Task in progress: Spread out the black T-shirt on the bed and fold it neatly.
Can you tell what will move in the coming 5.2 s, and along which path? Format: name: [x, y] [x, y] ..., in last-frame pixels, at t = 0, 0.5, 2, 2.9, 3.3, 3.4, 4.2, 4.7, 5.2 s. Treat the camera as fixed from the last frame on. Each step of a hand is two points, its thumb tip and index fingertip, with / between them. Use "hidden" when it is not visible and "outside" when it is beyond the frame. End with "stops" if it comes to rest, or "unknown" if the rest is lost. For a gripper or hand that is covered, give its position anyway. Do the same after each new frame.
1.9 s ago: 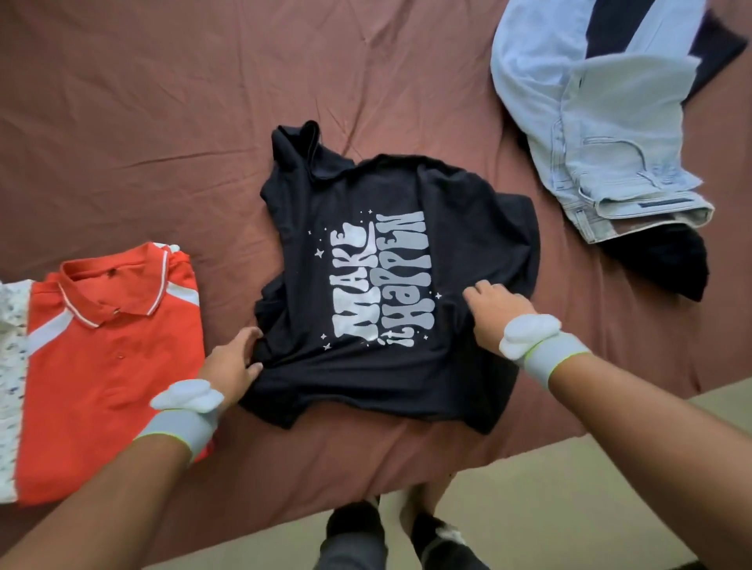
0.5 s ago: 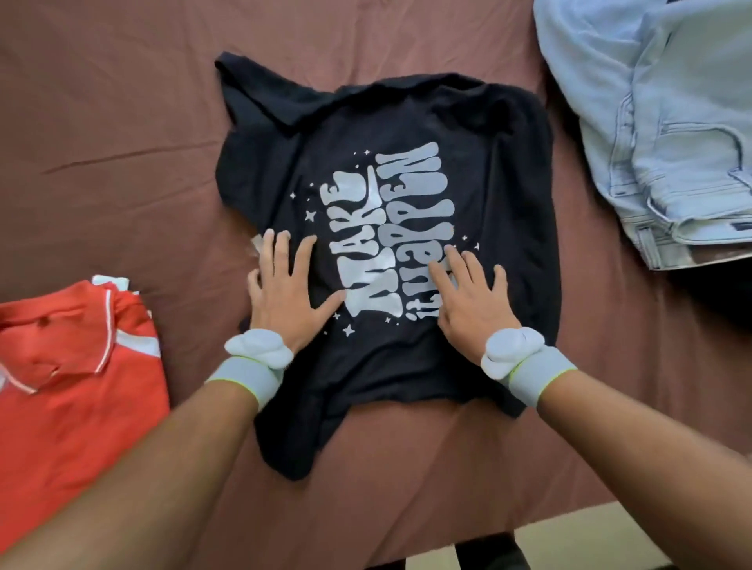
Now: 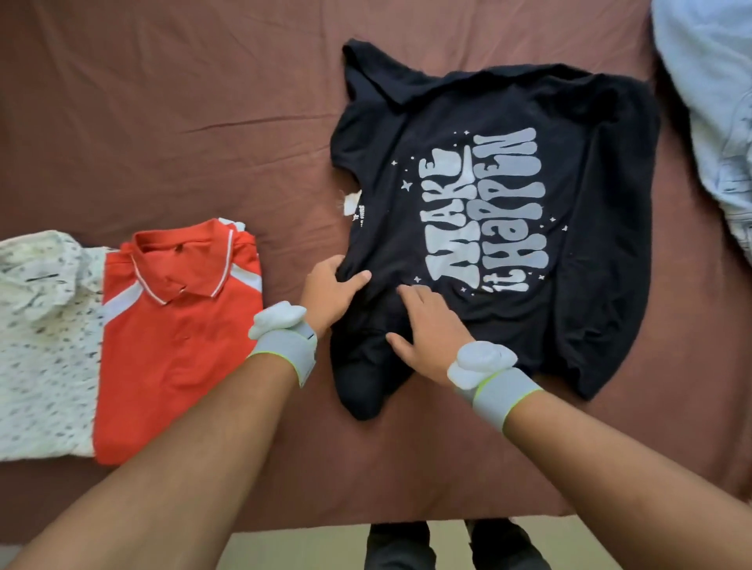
black printed T-shirt: [488, 217] [467, 219] [461, 251] [458, 236] [487, 253] [506, 254] [533, 251] [516, 246] [510, 248]
left hand: [367, 275]/[359, 279] [375, 176]/[359, 183] [358, 383]/[351, 382] [627, 255]/[645, 224] [606, 228]/[629, 232] [625, 220]/[642, 234] [670, 182]/[729, 137] [594, 303]/[573, 240] [435, 429]/[417, 364]
right hand: [385, 332]/[398, 281] [343, 303]/[341, 279] [573, 369]/[556, 365] [594, 326]/[643, 327] [600, 334]/[618, 316] [597, 351]/[607, 324] outside [642, 375]/[653, 311] [624, 388]/[590, 334]

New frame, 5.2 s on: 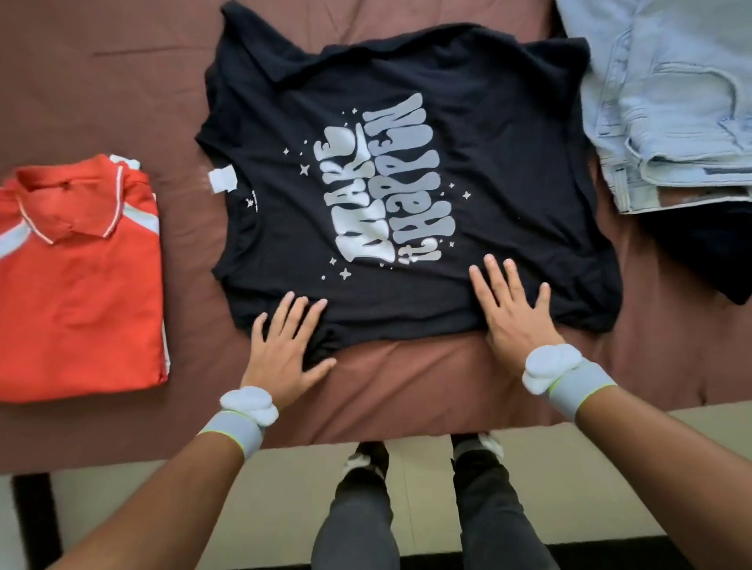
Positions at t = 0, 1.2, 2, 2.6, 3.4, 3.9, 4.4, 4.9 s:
black printed T-shirt: [405, 186] [400, 139] [364, 203] [374, 197] [354, 202] [359, 204] [367, 197] [385, 194]
left hand: [330, 358]/[317, 299] [249, 247]/[226, 239] [208, 294]/[192, 267] [254, 215]/[258, 221] [241, 214]/[238, 193] [215, 260]/[230, 259] [282, 286]/[276, 237] [277, 235]/[276, 203]
right hand: [502, 320]/[478, 271] [505, 224]/[482, 199] [471, 283]/[448, 250] [386, 263]/[366, 233] [290, 192]/[289, 185] [322, 258]/[312, 261] [360, 272]/[334, 226] [382, 242]/[363, 204]

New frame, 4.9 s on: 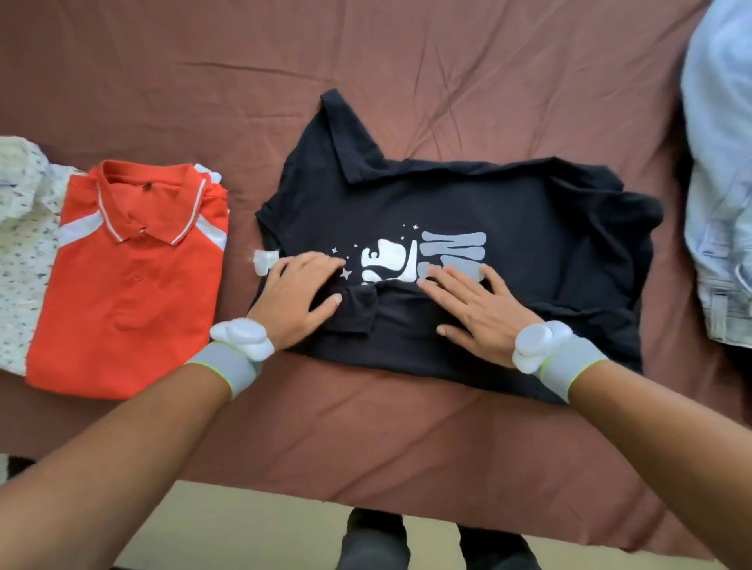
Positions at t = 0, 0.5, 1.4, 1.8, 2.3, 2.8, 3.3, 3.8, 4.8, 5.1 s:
black printed T-shirt: [458, 268] [450, 268] [434, 271] [438, 278] outside [415, 245] [439, 297] [437, 287] [440, 243] [449, 240]
left hand: [340, 287]/[343, 252] [358, 148]/[359, 144] [333, 154]/[345, 147] [358, 201]/[351, 176] outside [304, 357]/[308, 343] [340, 440]/[320, 422] [357, 240]/[354, 205] [388, 213]/[383, 157] [394, 388]/[387, 320]
right hand: [445, 316]/[432, 272] [579, 213]/[584, 164] [507, 199]/[512, 179] [502, 215]/[505, 196] outside [540, 352]/[515, 335] [586, 414]/[569, 395] [547, 245]/[526, 214] [487, 242]/[492, 192] [448, 372]/[468, 321]

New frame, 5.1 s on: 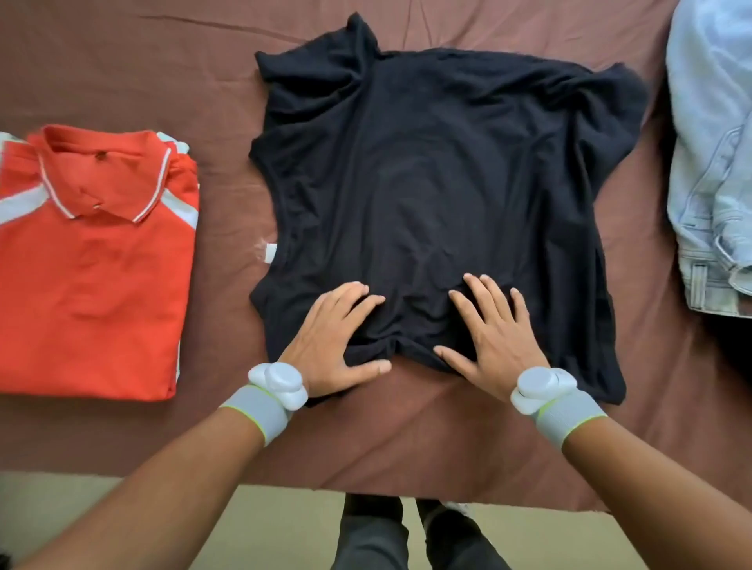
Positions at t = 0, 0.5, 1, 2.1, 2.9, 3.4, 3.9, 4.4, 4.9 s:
black printed T-shirt: [441, 212] [444, 229] [436, 249] [379, 237] [458, 264] [467, 258] [465, 260] [470, 248] [449, 252]
left hand: [387, 365]/[377, 296] [302, 364]/[316, 351] [254, 227]/[230, 204] [383, 255]/[392, 205] [605, 212]/[611, 200] [619, 169]/[626, 161] [614, 101]/[603, 108] [455, 345]/[450, 287] [305, 406]/[318, 388]
right hand: [441, 347]/[459, 296] [469, 395]/[454, 380] [260, 385]/[277, 365] [427, 330]/[449, 301] [628, 358]/[637, 344] [652, 384]/[649, 363] [662, 397]/[655, 379] [497, 428]/[500, 386] [544, 415]/[527, 396]

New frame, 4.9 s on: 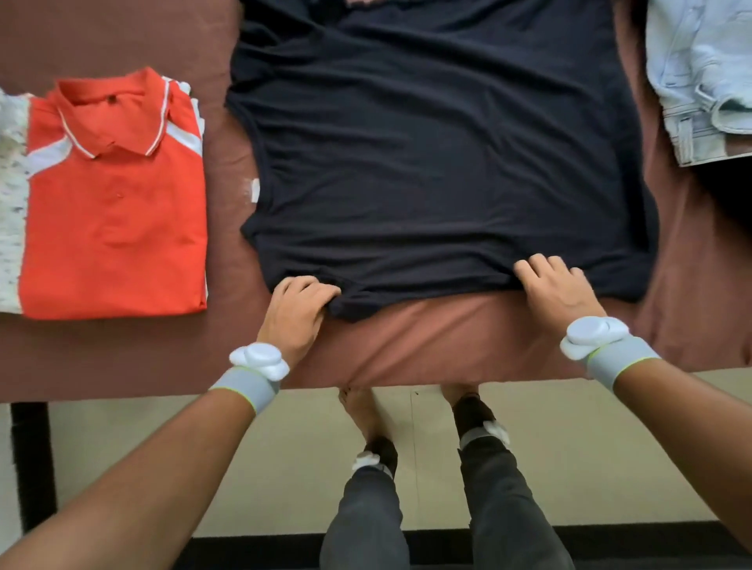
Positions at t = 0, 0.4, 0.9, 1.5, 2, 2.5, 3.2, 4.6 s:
black printed T-shirt: [441, 147] [432, 157] [425, 115] [444, 111] [425, 105] [422, 115] [428, 110] [418, 166]
left hand: [324, 309]/[335, 296] [328, 334]/[329, 319] [300, 148]/[282, 118] [286, 206]/[273, 217] [268, 239]/[261, 235] [307, 157]/[289, 117] [316, 251]/[323, 202] [301, 71]/[299, 29]
right hand: [552, 293]/[533, 277] [618, 297]/[600, 276] [645, 136]/[636, 102] [427, 178]/[423, 142] [346, 138]/[344, 125] [354, 139]/[325, 127] [488, 224]/[447, 185] [531, 45]/[513, 31]

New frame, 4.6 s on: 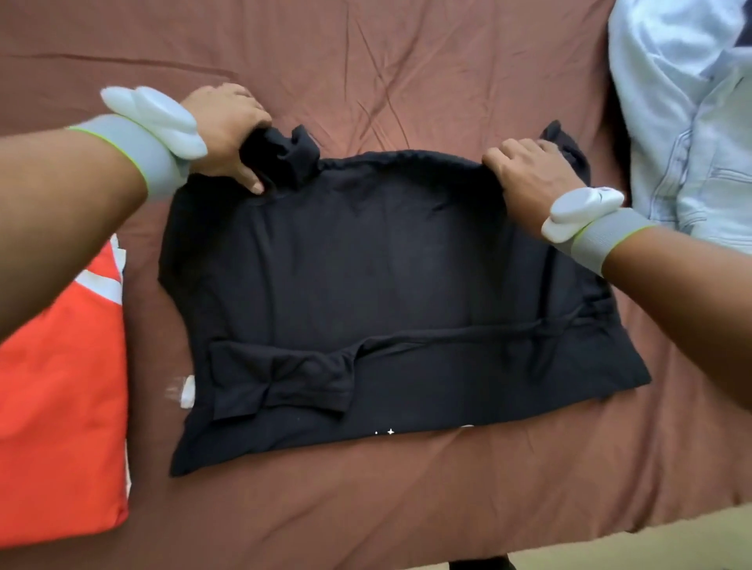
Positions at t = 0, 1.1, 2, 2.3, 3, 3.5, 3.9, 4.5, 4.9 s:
black printed T-shirt: [399, 294] [414, 332] [405, 320] [402, 323] [407, 324] [413, 331] [430, 328] [425, 338] [411, 350]
left hand: [257, 187]/[254, 139] [281, 359]/[294, 312] [566, 268]/[573, 255] [572, 274]/[578, 265] [569, 293]/[569, 224] [467, 319]/[470, 270] [412, 325]/[412, 319] [205, 367]/[199, 346] [193, 387]/[185, 379]
right hand: [523, 181]/[503, 164] [583, 257]/[573, 228] [610, 250]/[614, 209] [571, 234]/[558, 219] [611, 215]/[611, 201] [554, 305]/[554, 279] [587, 303]/[573, 293] [304, 356]/[313, 319] [324, 375]/[315, 357]

